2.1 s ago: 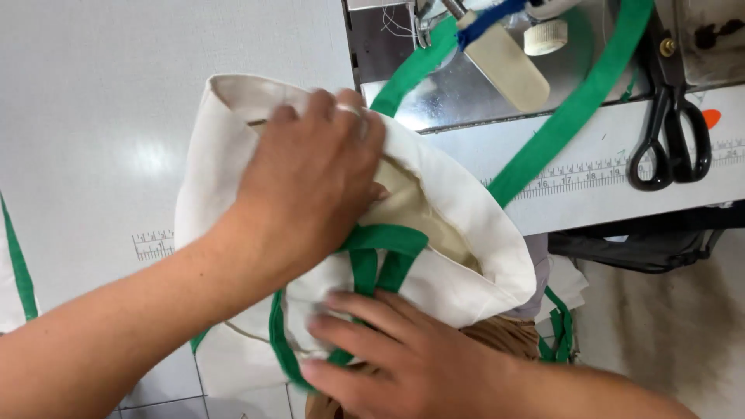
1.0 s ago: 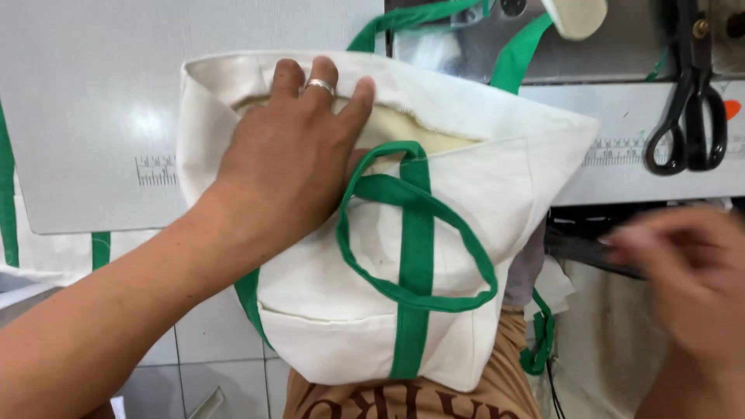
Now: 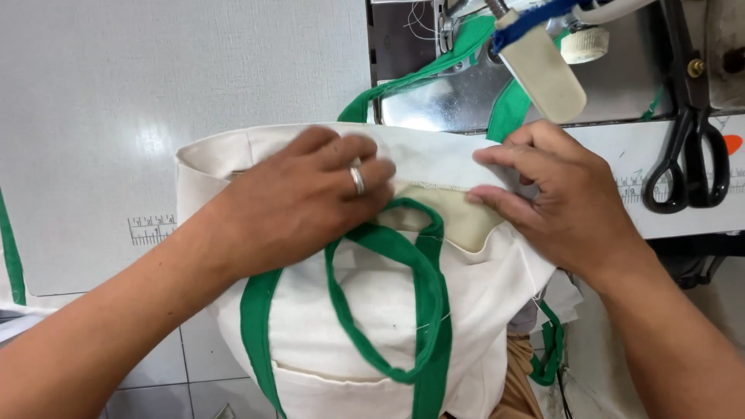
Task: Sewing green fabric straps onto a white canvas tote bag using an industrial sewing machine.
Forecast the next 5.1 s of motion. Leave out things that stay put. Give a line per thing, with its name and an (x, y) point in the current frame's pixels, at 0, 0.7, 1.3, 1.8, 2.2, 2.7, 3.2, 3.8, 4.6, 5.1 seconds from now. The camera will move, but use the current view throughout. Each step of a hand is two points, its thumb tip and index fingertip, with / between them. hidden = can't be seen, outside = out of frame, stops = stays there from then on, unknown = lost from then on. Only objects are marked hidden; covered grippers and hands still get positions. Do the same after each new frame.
white canvas tote bag with green handles: (367, 274) (368, 272) (364, 272) (365, 266) (363, 266) (365, 274) (352, 275) (348, 280) (310, 279) (317, 288)
left hand: (363, 210)/(384, 196) (374, 160)/(356, 157) (351, 146)/(341, 165) (347, 140)/(352, 140) (349, 130)/(327, 152) (337, 143)/(333, 148) (315, 148)/(297, 175) (260, 161)/(270, 176) (289, 111)/(278, 111) (276, 151)/(264, 148)
right hand: (472, 196)/(479, 152) (479, 157)/(486, 151) (497, 174)/(481, 168) (459, 162)/(480, 165) (464, 161)/(483, 157) (491, 134)/(500, 157) (498, 174)/(467, 172) (511, 186)/(466, 182) (481, 266)/(454, 238) (481, 275)/(454, 246)

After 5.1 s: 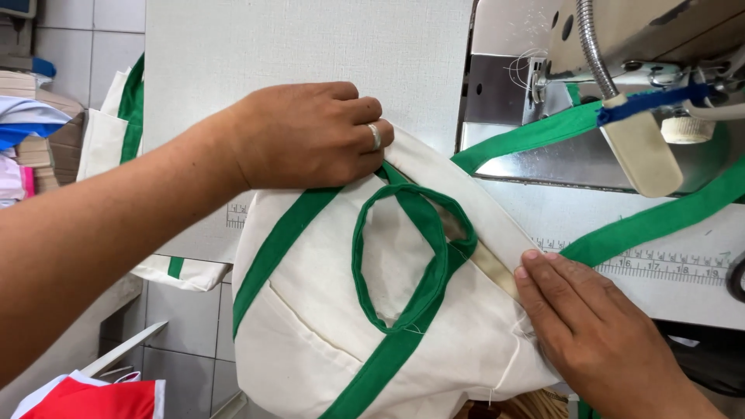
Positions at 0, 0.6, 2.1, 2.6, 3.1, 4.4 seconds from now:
white canvas tote bag with green handles: (378, 285) (388, 262) (362, 230) (350, 223) (353, 218) (348, 204)
left hand: (369, 155)/(359, 150) (467, 186)/(458, 111) (479, 151)/(479, 152) (475, 159)/(482, 147) (497, 117)/(468, 133) (489, 190)/(487, 121)
right hand: (539, 310)/(517, 275) (543, 341)/(541, 298) (511, 239)/(499, 208) (511, 237)/(496, 201) (512, 232)/(498, 199) (513, 246)/(493, 207)

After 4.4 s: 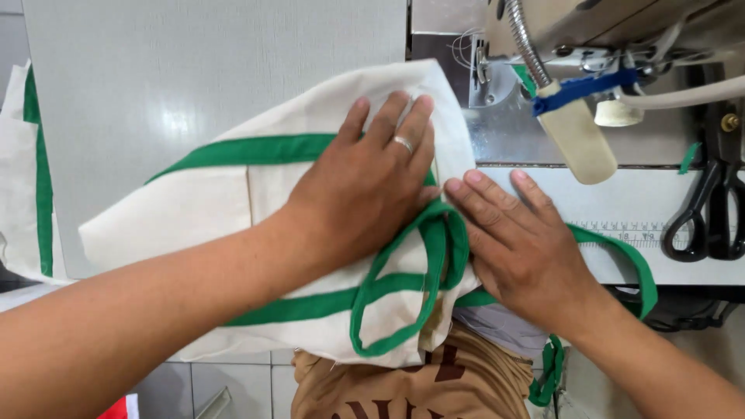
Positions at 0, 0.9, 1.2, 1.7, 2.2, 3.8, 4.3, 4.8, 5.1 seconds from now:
white canvas tote bag with green handles: (297, 215) (299, 165) (290, 170) (291, 168) (296, 172) (308, 149) (291, 145) stops
green fabric strip: hidden hidden hidden hidden hidden hidden hidden outside (602, 357)
left hand: (440, 187)/(432, 116) (477, 123)/(486, 54) (456, 162)/(445, 135) (451, 213)/(460, 155) (452, 211)/(471, 153) (444, 214)/(455, 149) (433, 232)/(454, 210) outside (683, 347)/(662, 345)
right hand: (469, 239)/(446, 204) (504, 160)/(481, 130) (510, 176)/(475, 149) (509, 199)/(495, 189) (537, 107)/(549, 90) unknown

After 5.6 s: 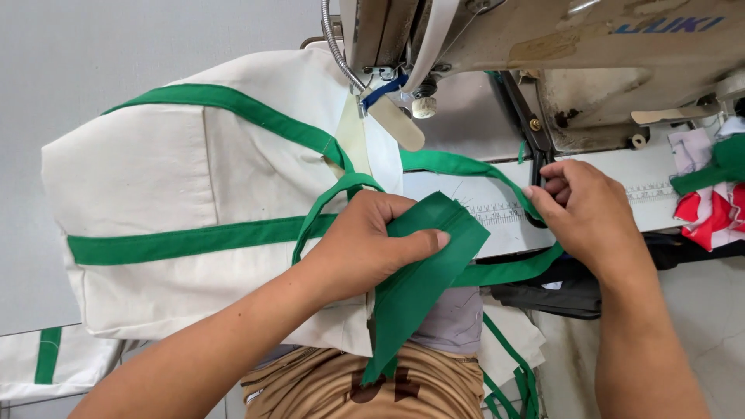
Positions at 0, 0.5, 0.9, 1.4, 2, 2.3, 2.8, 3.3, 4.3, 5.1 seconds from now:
black tailor's scissors: (539, 145) (554, 154) (535, 307) (509, 305) (510, 304) (508, 305) (544, 304) (565, 149) stops
green fabric strip: (425, 274) (400, 281) (386, 282) (388, 281) (390, 279) (401, 289) (423, 302) (442, 277) (442, 246) (290, 213)
left hand: (445, 235)/(428, 256) (427, 258)/(389, 262) (413, 258)/(380, 255) (409, 258)/(382, 255) (409, 257)/(380, 250) (421, 268)/(397, 265) (450, 281)/(419, 275) (468, 223)/(402, 239) (370, 180)/(359, 194) (158, 155)/(157, 171)
right hand: (531, 193)/(542, 183) (572, 211)/(582, 195) (574, 364)/(539, 326) (526, 360)/(527, 339) (519, 361)/(534, 346) (526, 368)/(527, 338) (551, 362)/(556, 345) (573, 215)/(581, 168) unknown

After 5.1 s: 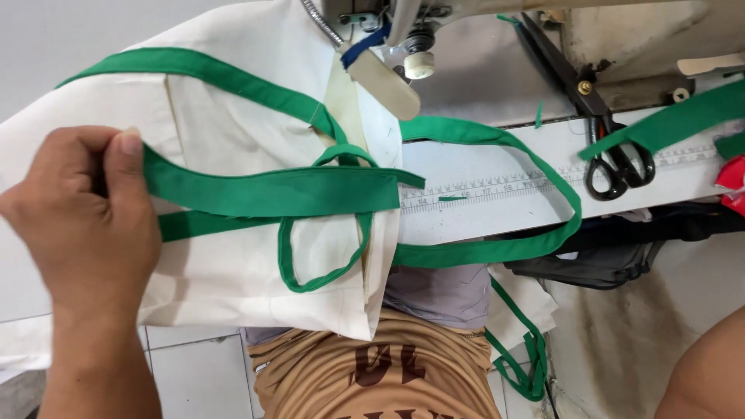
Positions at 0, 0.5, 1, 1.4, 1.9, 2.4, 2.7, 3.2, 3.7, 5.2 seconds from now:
green fabric strip: (279, 192) (274, 196) (370, 334) (359, 265) (354, 230) (349, 201) (365, 234) (368, 210) (376, 204) (368, 185)
left hand: (121, 131)/(124, 150) (117, 146)/(129, 171) (396, 361)/(423, 255) (374, 321)/(362, 331) (355, 152)/(346, 152) (313, 138)/(329, 140) (316, 137)/(333, 133) (319, 124)/(335, 104) (332, 110)/(340, 114) (357, 138)/(328, 92)

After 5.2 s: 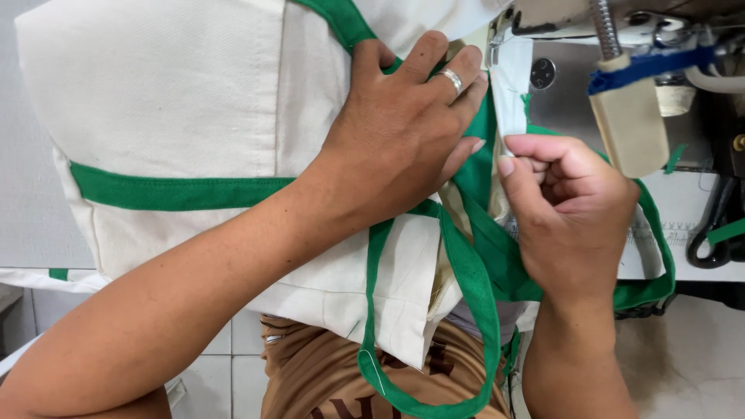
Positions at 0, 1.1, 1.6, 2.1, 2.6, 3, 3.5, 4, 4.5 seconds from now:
white canvas tote bag with green handles: (274, 145) (295, 146) (301, 148) (305, 145) (308, 148) (290, 156) (293, 153) (296, 150) (296, 139)
green fabric strip: (480, 204) (477, 195) (479, 198) (476, 202) (470, 205) (467, 201) (467, 206) (467, 203) (470, 189)
left hand: (479, 141)/(467, 76) (450, 112)/(455, 109) (465, 113)/(480, 92) (467, 98)/(499, 89) (461, 149)/(499, 129) (465, 152)/(487, 131) (468, 162)/(489, 135) (471, 156)/(490, 129) (474, 141)/(494, 112)
right hand: (509, 154)/(512, 142) (495, 165)/(486, 157) (502, 162)/(496, 154) (486, 191)/(483, 155) (478, 211)/(475, 168) (480, 210)/(471, 170) (478, 210)/(472, 170) (477, 206)/(472, 165) (481, 192)/(477, 151)

